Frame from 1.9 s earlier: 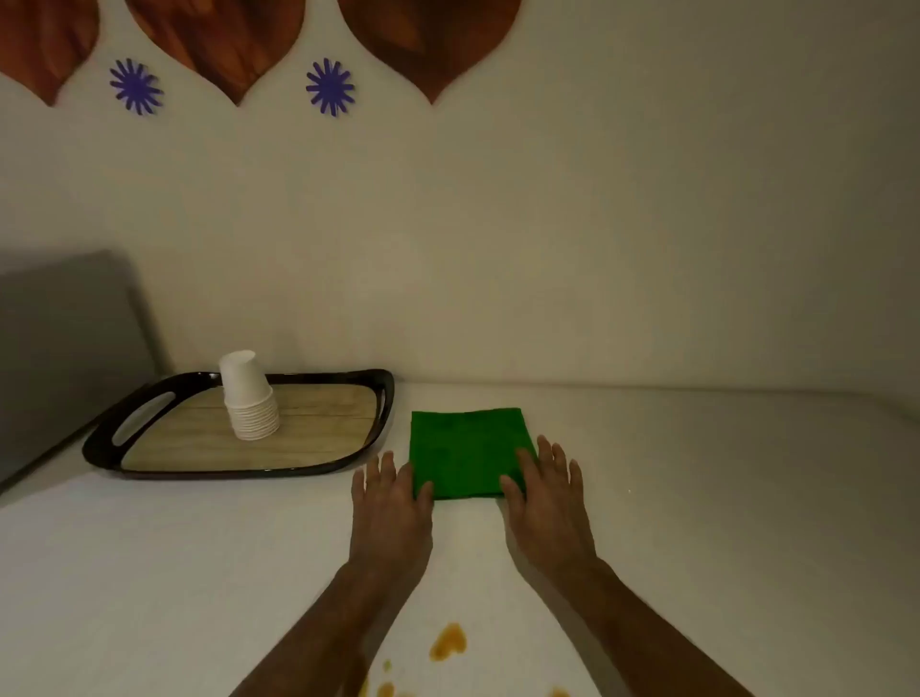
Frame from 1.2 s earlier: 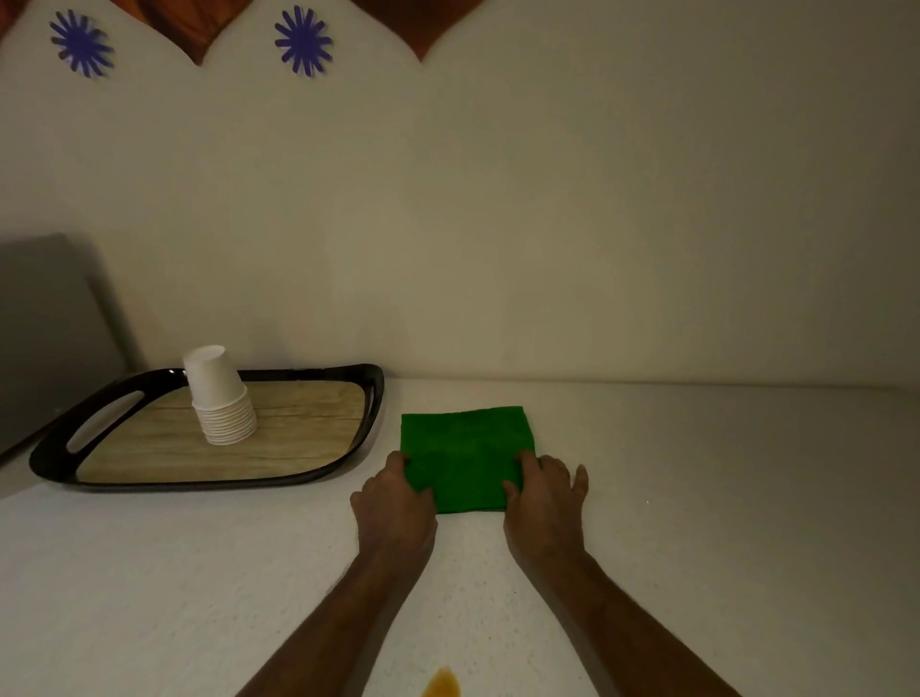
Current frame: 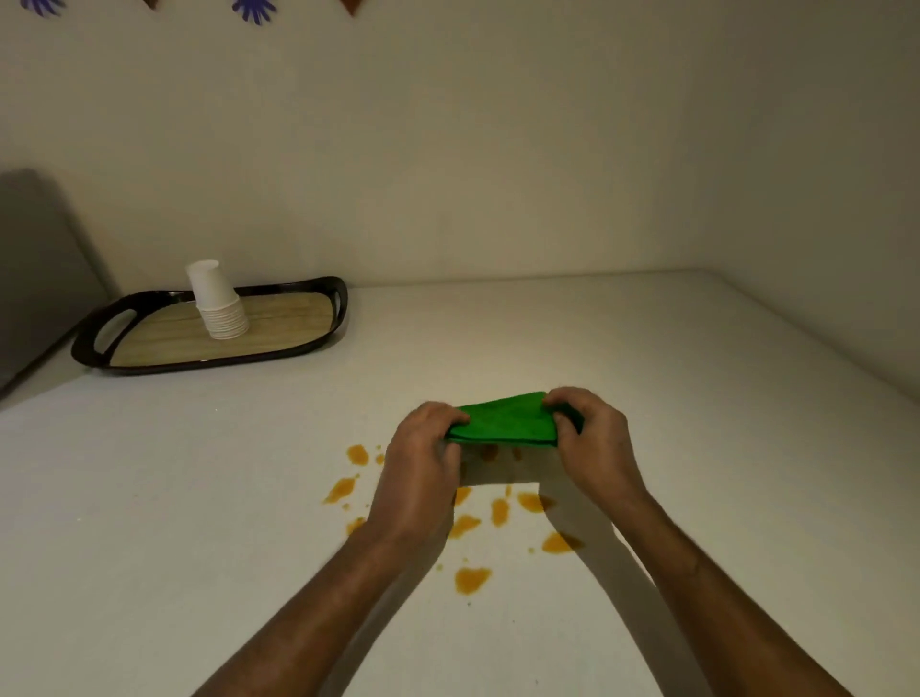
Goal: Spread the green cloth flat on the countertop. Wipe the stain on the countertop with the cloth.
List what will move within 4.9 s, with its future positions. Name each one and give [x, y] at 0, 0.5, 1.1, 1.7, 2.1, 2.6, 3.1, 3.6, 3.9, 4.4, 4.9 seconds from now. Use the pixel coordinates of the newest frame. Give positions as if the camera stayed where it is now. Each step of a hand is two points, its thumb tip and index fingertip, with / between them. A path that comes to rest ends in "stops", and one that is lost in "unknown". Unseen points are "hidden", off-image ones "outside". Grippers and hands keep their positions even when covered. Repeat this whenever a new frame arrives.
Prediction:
green cloth: [506, 421] [547, 534] [549, 531] [428, 564] [549, 579] [381, 489] [391, 551] [503, 433] [562, 559] [488, 442] [607, 630]
left hand: [447, 445]/[470, 417] [528, 622]/[512, 559] [300, 578]/[268, 544] [283, 558]/[260, 525] [282, 558]/[255, 524] [251, 507]/[238, 478] [256, 506]/[245, 475] [258, 507]/[262, 472] [268, 499]/[274, 461] [346, 464]/[347, 433] [362, 472]/[360, 441]
right hand: [563, 416]/[544, 402] [626, 574]/[610, 536] [504, 532]/[508, 481] [365, 567]/[387, 508] [492, 569]/[508, 513] [326, 482]/[356, 447] [330, 537]/[362, 491] [460, 412]/[484, 396] [507, 532]/[528, 496] [442, 421]/[467, 402] [536, 600]/[557, 543]

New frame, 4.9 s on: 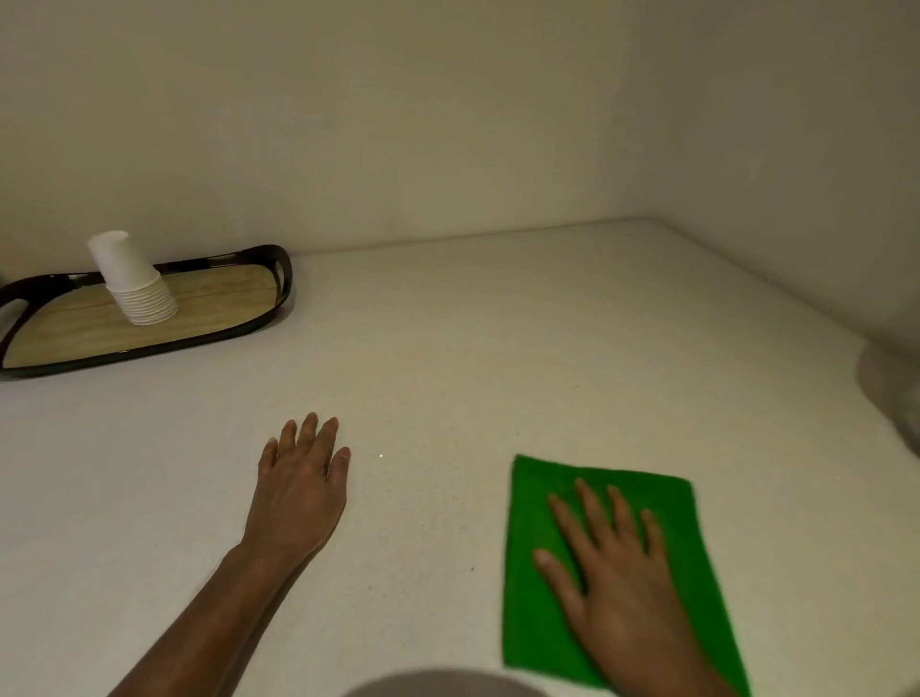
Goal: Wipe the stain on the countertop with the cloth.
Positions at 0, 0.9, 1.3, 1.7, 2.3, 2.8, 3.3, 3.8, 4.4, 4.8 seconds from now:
green cloth: [612, 571] [608, 613] [484, 462] [488, 604] [408, 416] [400, 352] [524, 426] [592, 347] [601, 525] [640, 396]
left hand: [338, 452]/[330, 419] [382, 456]/[373, 424] [312, 464]/[301, 436] [270, 480]/[255, 453] [253, 432]/[247, 406] [270, 419]/[264, 392] [337, 389]/[329, 365] [426, 380]/[414, 359] [422, 404]/[414, 379] [415, 426]/[403, 400]
right hand: [541, 554]/[552, 495] [532, 611]/[532, 533] [427, 458]/[445, 418] [403, 613]/[418, 530] [347, 407]/[376, 377] [350, 343]/[372, 325] [469, 413]/[478, 386] [549, 329]/[563, 317] [530, 512]/[535, 457] [590, 375]/[606, 360]

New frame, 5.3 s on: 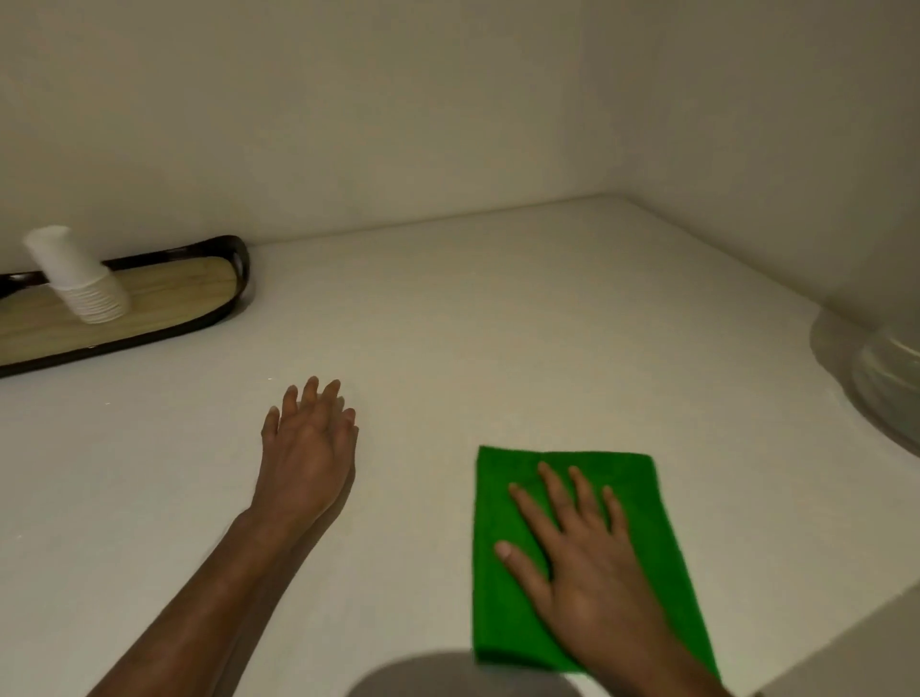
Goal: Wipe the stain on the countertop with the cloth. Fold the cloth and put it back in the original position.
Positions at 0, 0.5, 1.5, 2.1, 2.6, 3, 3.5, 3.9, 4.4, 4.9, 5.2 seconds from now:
green cloth: [579, 558] [390, 449] [277, 401] [521, 429] [428, 449] [600, 496] [513, 397] [686, 480] [629, 388] [551, 426] [531, 441]
left hand: [342, 413]/[335, 385] [202, 506]/[198, 472] [157, 497]/[149, 460] [165, 502]/[151, 470] [174, 504]/[160, 480] [279, 470]/[268, 437] [326, 453]/[314, 426] [337, 447]/[328, 416] [395, 408]/[383, 381] [444, 380]/[437, 363] [488, 383]/[459, 351]
right hand: [506, 546]/[514, 483] [321, 450]/[349, 410] [202, 407]/[237, 374] [460, 420]/[481, 394] [367, 450]/[388, 409] [535, 487]/[542, 442] [460, 385]/[479, 361] [623, 449]/[636, 423] [575, 365]/[593, 349] [493, 415]/[500, 381] [551, 378]/[561, 342]

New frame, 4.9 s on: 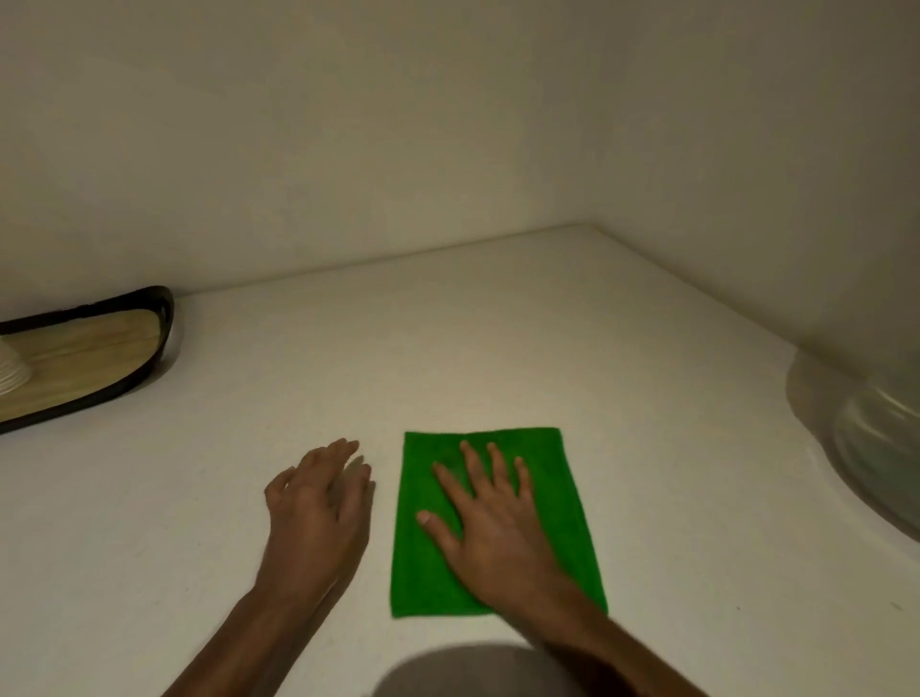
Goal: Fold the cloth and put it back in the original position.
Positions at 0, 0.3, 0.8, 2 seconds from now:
green cloth: [492, 517] [468, 537] [470, 526] [261, 324]
left hand: [362, 471]/[359, 446] [418, 468]/[389, 426] [396, 475]/[383, 479] [215, 320]/[172, 290]
right hand: [419, 511]/[437, 460] [490, 460]/[503, 414] [505, 448]/[505, 445] [292, 301]/[299, 267]

